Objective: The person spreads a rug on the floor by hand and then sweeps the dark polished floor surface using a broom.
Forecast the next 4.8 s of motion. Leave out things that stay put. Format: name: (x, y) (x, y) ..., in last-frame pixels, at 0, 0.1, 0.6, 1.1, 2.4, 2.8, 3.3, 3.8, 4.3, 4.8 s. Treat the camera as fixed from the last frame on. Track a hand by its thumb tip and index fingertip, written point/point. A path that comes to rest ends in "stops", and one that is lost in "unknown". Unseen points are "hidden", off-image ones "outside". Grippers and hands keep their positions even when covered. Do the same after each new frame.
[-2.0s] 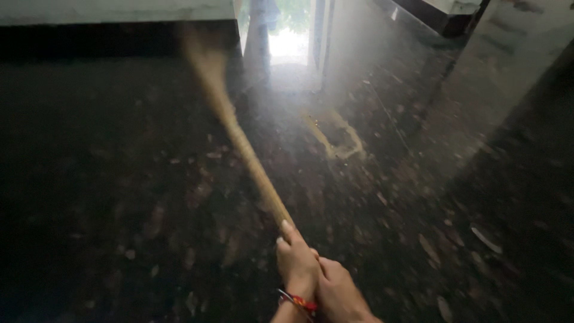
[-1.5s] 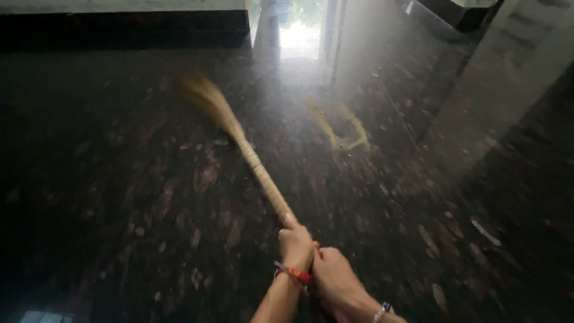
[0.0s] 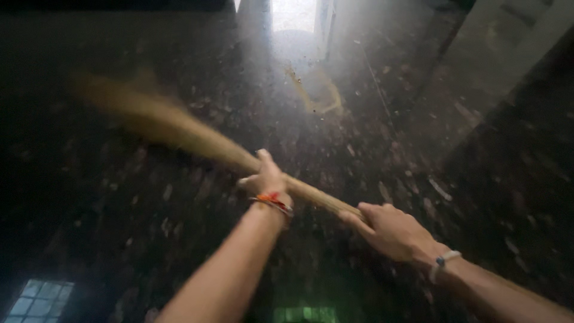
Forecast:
grass broom with pink handle: (300, 189) (299, 204) (317, 164) (330, 135) (201, 174) (169, 186) (73, 260) (106, 226) (44, 257) (105, 218)
left hand: (262, 150)/(244, 184) (248, 160)/(243, 180) (280, 139)/(273, 149) (270, 151)/(262, 163) (206, 184)/(225, 177) (206, 192)/(226, 194) (98, 262)/(128, 252) (112, 224)/(145, 232) (77, 254)/(105, 250) (127, 221)/(142, 223)
right hand: (345, 216)/(364, 230) (356, 227)/(374, 234) (365, 191)/(383, 207) (364, 165)/(379, 187) (256, 194)/(272, 192) (215, 205)/(234, 207) (141, 269)/(121, 253) (143, 246)/(143, 233) (115, 265)/(97, 256) (150, 233)/(144, 230)

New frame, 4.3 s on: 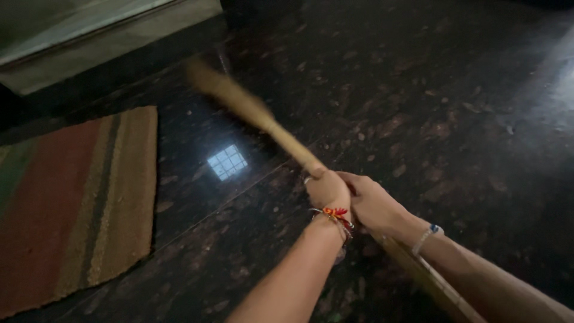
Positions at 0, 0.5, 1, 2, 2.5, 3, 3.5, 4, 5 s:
grass broom with pink handle: (300, 154) (337, 154) (443, 159) (442, 120) (551, 148) (514, 247) outside outside (529, 196)
left hand: (313, 166)/(321, 175) (345, 166)/(348, 174) (449, 167)/(441, 178) (438, 140)/(428, 147) (542, 174)/(520, 178) (465, 187)/(467, 197) (490, 220)/(470, 228) (531, 232)/(515, 232) (480, 191)/(441, 169)
right hand: (337, 196)/(326, 179) (363, 191)/(356, 183) (447, 192)/(442, 191) (444, 152)/(438, 151) (537, 179)/(526, 177) outside/(572, 307) outside outside (496, 212)/(507, 231)

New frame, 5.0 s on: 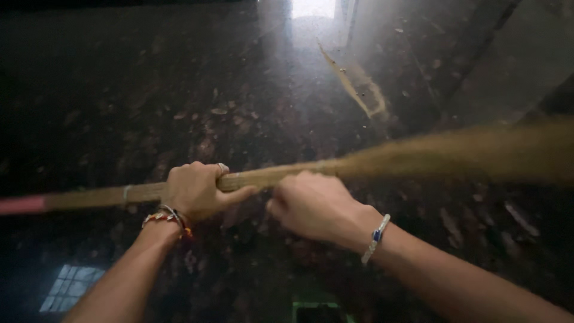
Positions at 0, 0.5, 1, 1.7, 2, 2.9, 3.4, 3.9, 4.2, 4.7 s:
grass broom with pink handle: (287, 173) (265, 208) (281, 134) (303, 211) (303, 157) (322, 161) (325, 153) (342, 143) (364, 162) (403, 134)
left hand: (258, 192)/(225, 189) (218, 213)/(179, 209) (274, 143)/(244, 158) (316, 222)/(285, 210) (306, 168)/(278, 167) (297, 162)/(282, 148) (296, 178)/(290, 176) (336, 167)/(331, 152) (338, 194)/(309, 191) (363, 191)/(346, 211)
right hand: (273, 208)/(291, 214) (286, 222)/(298, 223) (298, 161)/(309, 162) (295, 169)/(303, 172) (331, 182)/(319, 159) (344, 178)/(347, 178) (344, 148)/(328, 141) (347, 145)/(340, 137) (373, 166)/(383, 165) (379, 162)/(372, 155)

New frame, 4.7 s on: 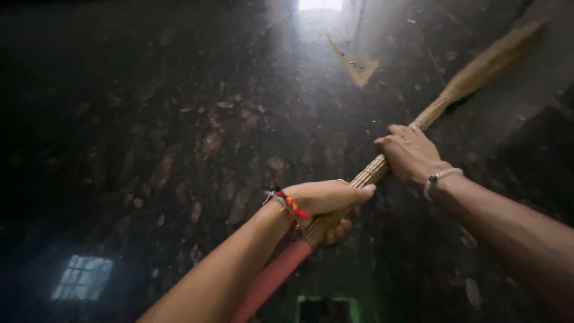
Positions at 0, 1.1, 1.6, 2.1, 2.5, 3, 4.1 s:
grass broom with pink handle: (414, 130) (498, 155) (442, 146) outside outside (540, 145) outside
left hand: (371, 189)/(353, 209) (457, 185)/(451, 212) (429, 189)/(456, 213) (562, 210)/(562, 243) outside (527, 182)/(569, 200) outside
right hand: (388, 159)/(380, 152) (472, 176)/(458, 196) (431, 170)/(430, 188) outside/(561, 220) outside (537, 170)/(536, 191) outside

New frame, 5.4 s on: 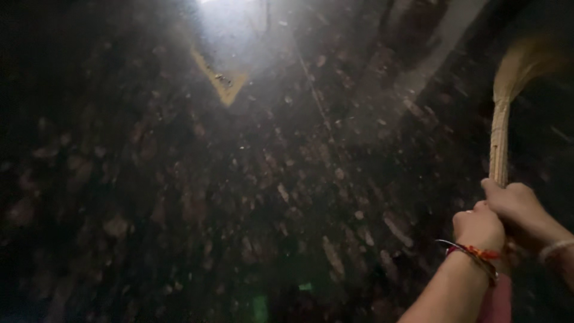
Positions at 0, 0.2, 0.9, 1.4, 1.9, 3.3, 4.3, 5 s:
grass broom with pink handle: (499, 161) (467, 137) (364, 109) (355, 114) (339, 112) (353, 114) (454, 84) (374, 81)
left hand: (479, 201)/(493, 215) (456, 179)/(475, 193) (366, 151)/(391, 156) (360, 157)/(385, 160) (350, 155)/(368, 153) (365, 172)/(382, 173) (451, 117)/(461, 132) (391, 123)/(401, 122)
right hand: (487, 178)/(483, 203) (458, 156)/(466, 176) (364, 135)/(371, 146) (357, 140)/(366, 149) (344, 136)/(353, 149) (356, 139)/(363, 153) (443, 102)/(444, 116) (374, 97)/(381, 110)

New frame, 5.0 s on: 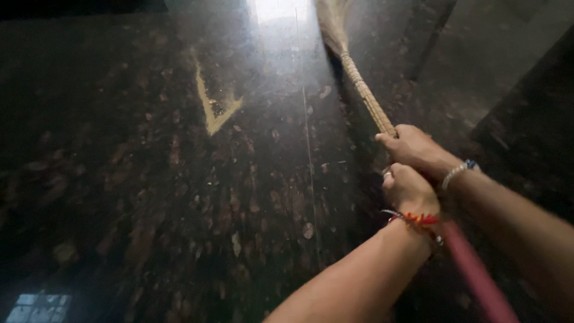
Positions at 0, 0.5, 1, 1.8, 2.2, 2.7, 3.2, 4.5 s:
grass broom with pink handle: (380, 117) (458, 132) (408, 134) (474, 95) (421, 93) (340, 113) (378, 187) (302, 212)
left hand: (394, 168)/(412, 166) (424, 177)/(442, 195) (390, 173)/(410, 207) (476, 141)/(482, 149) (437, 132)/(445, 146) (377, 179)/(381, 188) (284, 214)/(292, 217) (322, 237)/(326, 252)
right hand: (378, 135)/(388, 150) (434, 154)/(431, 172) (392, 159)/(389, 169) (454, 118)/(456, 125) (416, 118)/(421, 124) (348, 151)/(356, 158) (365, 260)/(375, 272) (319, 311)/outside

